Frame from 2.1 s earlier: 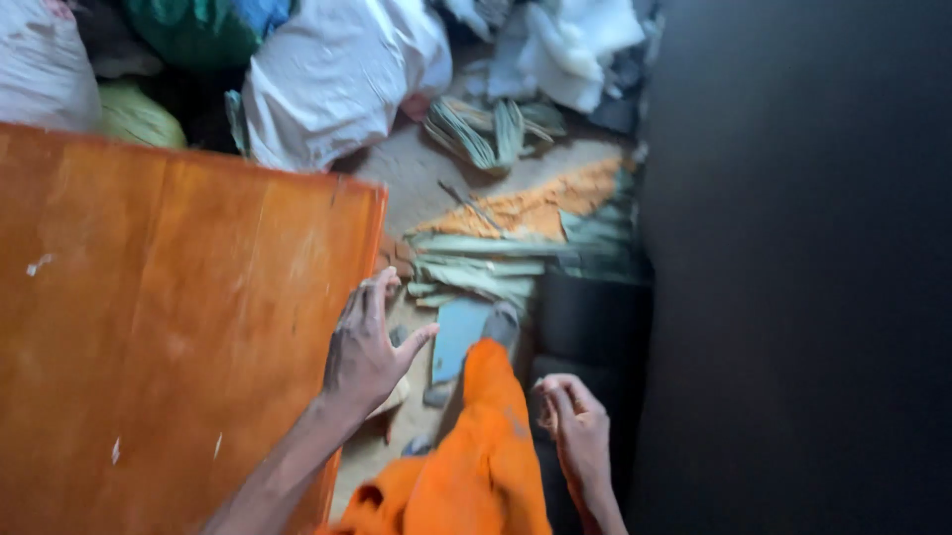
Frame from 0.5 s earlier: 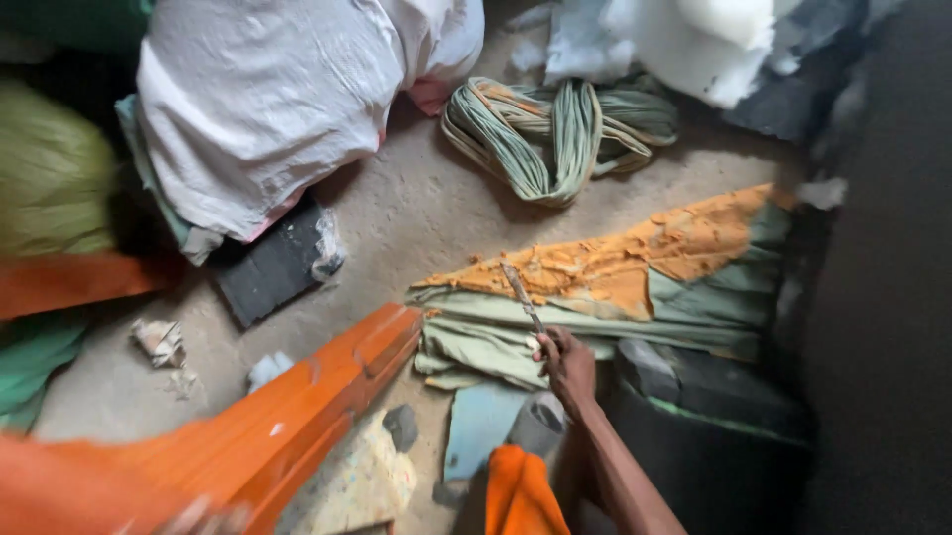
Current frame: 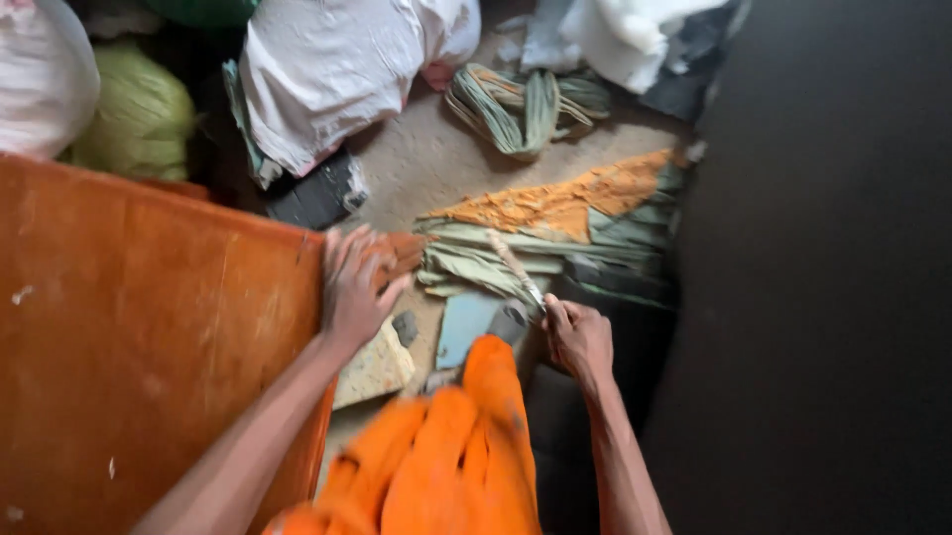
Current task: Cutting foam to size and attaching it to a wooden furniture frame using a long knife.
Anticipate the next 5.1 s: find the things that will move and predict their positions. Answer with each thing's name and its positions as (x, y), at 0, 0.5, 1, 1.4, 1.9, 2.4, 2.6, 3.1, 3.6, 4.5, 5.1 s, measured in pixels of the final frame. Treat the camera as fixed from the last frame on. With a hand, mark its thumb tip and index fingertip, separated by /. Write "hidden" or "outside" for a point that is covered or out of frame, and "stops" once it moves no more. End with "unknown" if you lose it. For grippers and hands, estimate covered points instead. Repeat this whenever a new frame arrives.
long knife with wrapped handle: (522, 276) (583, 358) (821, 377) outside outside outside outside outside outside outside outside
left hand: (414, 277)/(394, 259) (539, 348)/(545, 330) (723, 367)/(691, 385) outside outside outside outside outside outside outside outside
right hand: (545, 298)/(547, 336) (610, 328)/(600, 340) (758, 476)/(780, 468) outside outside outside outside outside outside outside outside

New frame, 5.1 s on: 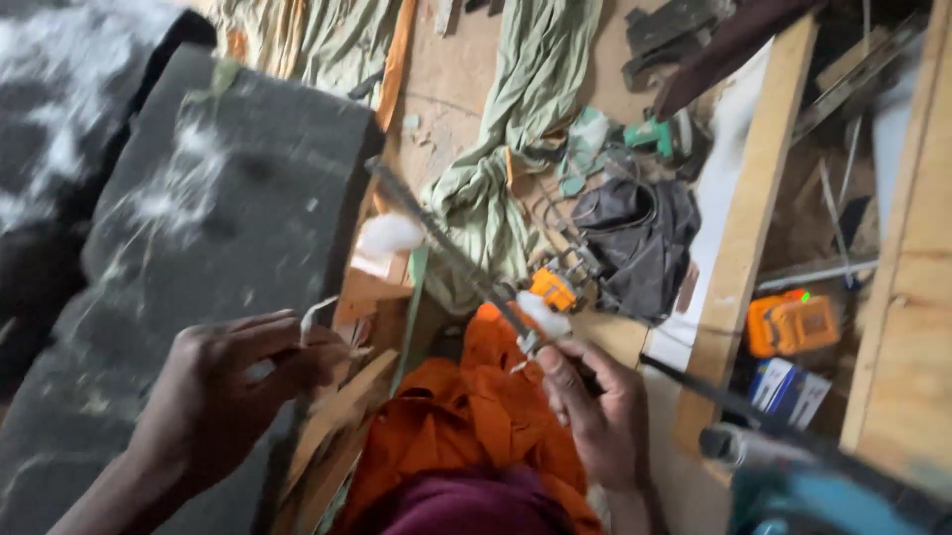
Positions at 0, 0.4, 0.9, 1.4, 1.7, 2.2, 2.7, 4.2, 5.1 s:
long knife with wrapped handle: (479, 282) (440, 246) (391, 200) (341, 155) (104, 105) outside outside outside outside
left hand: (333, 366)/(342, 352) (400, 199)/(397, 179) (219, 224)/(253, 180) (103, 388)/(147, 300) outside/(48, 234) outside outside outside outside
right hand: (548, 363)/(535, 361) (581, 216)/(571, 223) (563, 207)/(549, 224) (407, 185)/(404, 197) (161, 78)/(185, 102) outside outside outside outside

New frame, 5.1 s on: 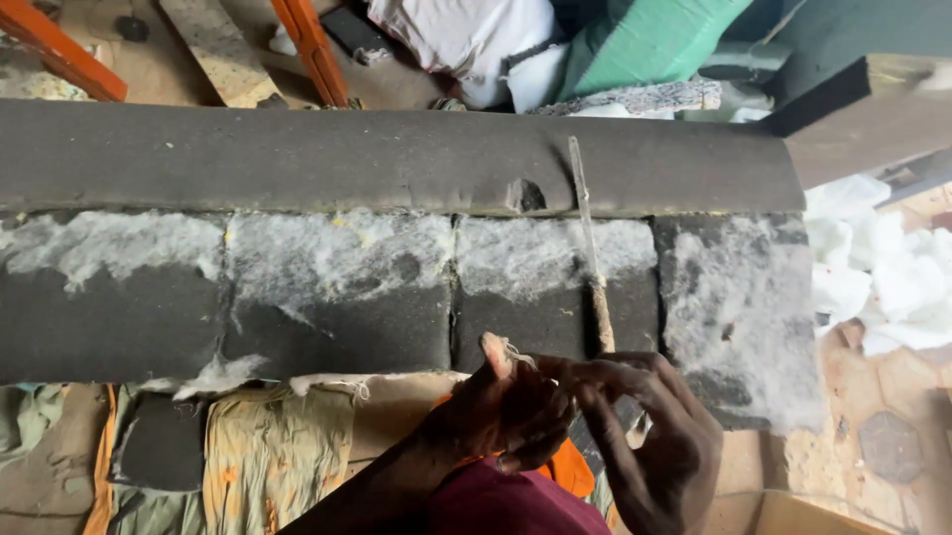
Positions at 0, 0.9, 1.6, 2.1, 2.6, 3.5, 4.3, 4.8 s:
left hand: (486, 337)/(562, 403) (563, 393)/(627, 450) (511, 347)/(581, 439) (526, 343)/(589, 431) (533, 340)/(571, 395) (607, 405)/(606, 396) (621, 435)/(603, 424) (591, 427)/(590, 415)
right hand: (576, 395)/(582, 380) (576, 419)/(579, 430) (627, 449)/(632, 457) (612, 440)/(622, 423) (639, 452)/(648, 425) (658, 450)/(662, 402) (687, 445)/(676, 403) (880, 479)/(852, 450)

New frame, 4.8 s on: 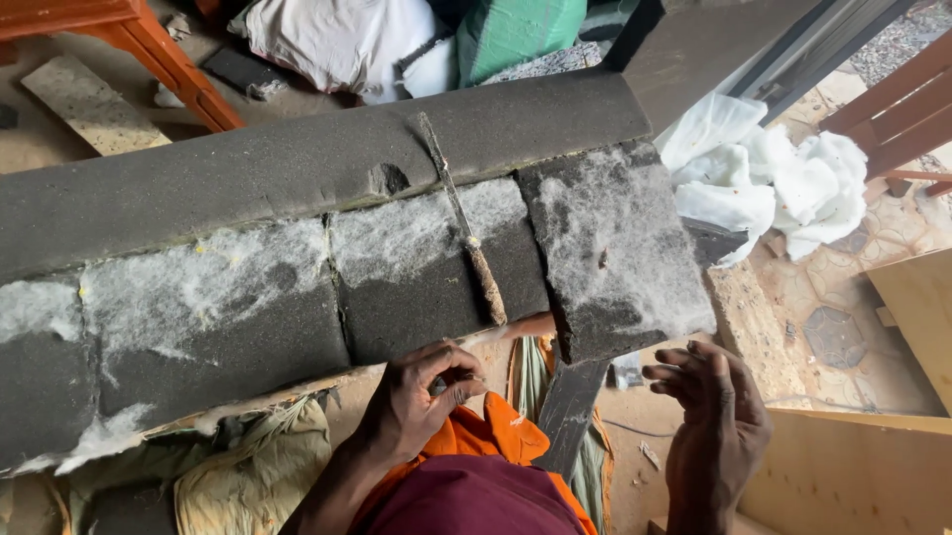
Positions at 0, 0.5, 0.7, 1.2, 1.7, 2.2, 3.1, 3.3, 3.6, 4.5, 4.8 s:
long knife with wrapped handle: (463, 220) (463, 220) (463, 220) (463, 220) (463, 220) (463, 220) (412, 195) (402, 193) (411, 200) (505, 211) (504, 232)
left hand: (484, 388)/(481, 377) (499, 428)/(505, 342) (514, 422)/(512, 373) (513, 417)/(535, 364) (544, 401)/(562, 370) (527, 366)/(540, 347) (386, 271)/(392, 270) (372, 277)/(378, 280) (374, 276)/(377, 292) (402, 277)/(404, 285) (493, 246)/(496, 247)
right hand: (716, 362)/(696, 344) (595, 369)/(573, 356) (548, 382)/(533, 370) (616, 391)/(603, 374) (662, 404)/(649, 391) (613, 388)/(600, 383) (452, 246)/(449, 255) (428, 256)/(438, 250) (434, 259)/(450, 254) (505, 271)/(502, 272) (509, 295)/(505, 295)

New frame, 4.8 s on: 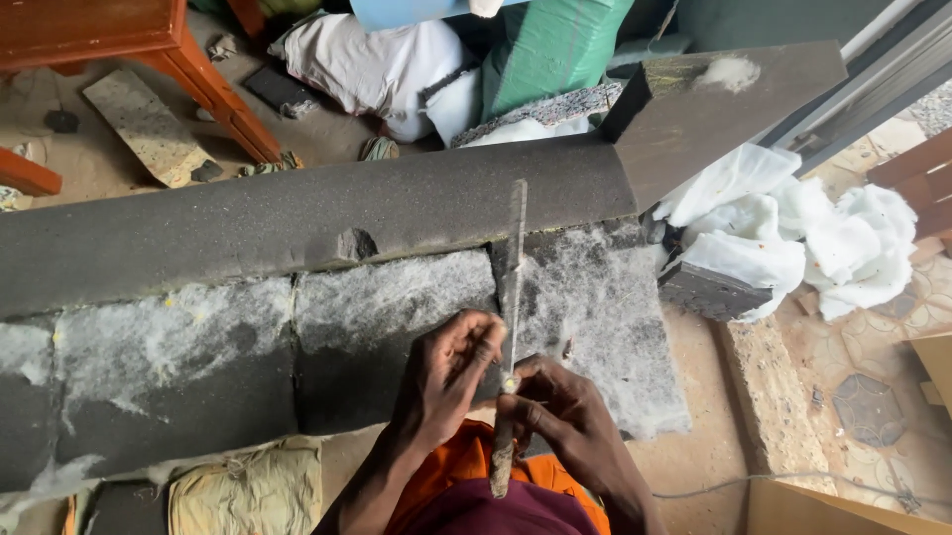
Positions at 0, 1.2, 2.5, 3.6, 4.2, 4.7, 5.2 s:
long knife with wrapped handle: (509, 342) (384, 415) outside outside outside outside outside
left hand: (497, 342)/(502, 339) (427, 424)/(416, 408) outside outside outside outside outside
right hand: (508, 401)/(504, 397) (490, 395)/(474, 430) outside outside outside outside outside

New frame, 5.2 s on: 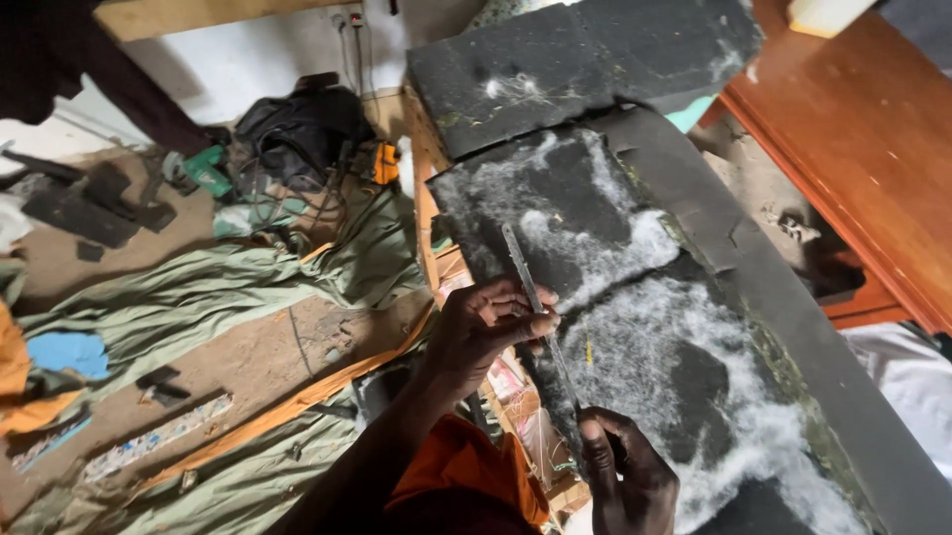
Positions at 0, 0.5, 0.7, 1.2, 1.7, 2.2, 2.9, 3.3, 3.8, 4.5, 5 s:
long knife with wrapped handle: (556, 357) (521, 285) (475, 214) (478, 218) (479, 230) (481, 238) (476, 236) (474, 235) (507, 261) (484, 219) (479, 225)
dark foam edge strip: (457, 217) (457, 217) (468, 215) (473, 225) (472, 233) (466, 238) (465, 241) (464, 240) (472, 225) (457, 213) (450, 221)
left hand: (544, 328)/(540, 317) (438, 211)/(430, 201) (442, 186)/(437, 177) (449, 197)/(446, 192) (451, 206)/(447, 202) (447, 213)/(441, 213) (442, 219)/(441, 219) (432, 229)/(430, 222) (414, 231)/(415, 210) (463, 202)/(453, 223) (450, 210)/(445, 233)
right hand: (587, 433)/(583, 422) (544, 349)/(541, 338) (504, 258)/(493, 229) (506, 261)/(482, 218) (505, 271)/(480, 229) (507, 277)/(492, 257) (491, 252)/(504, 270) (496, 255)/(493, 258) (534, 296)/(520, 273) (504, 248)/(498, 237) (508, 253)/(504, 251)

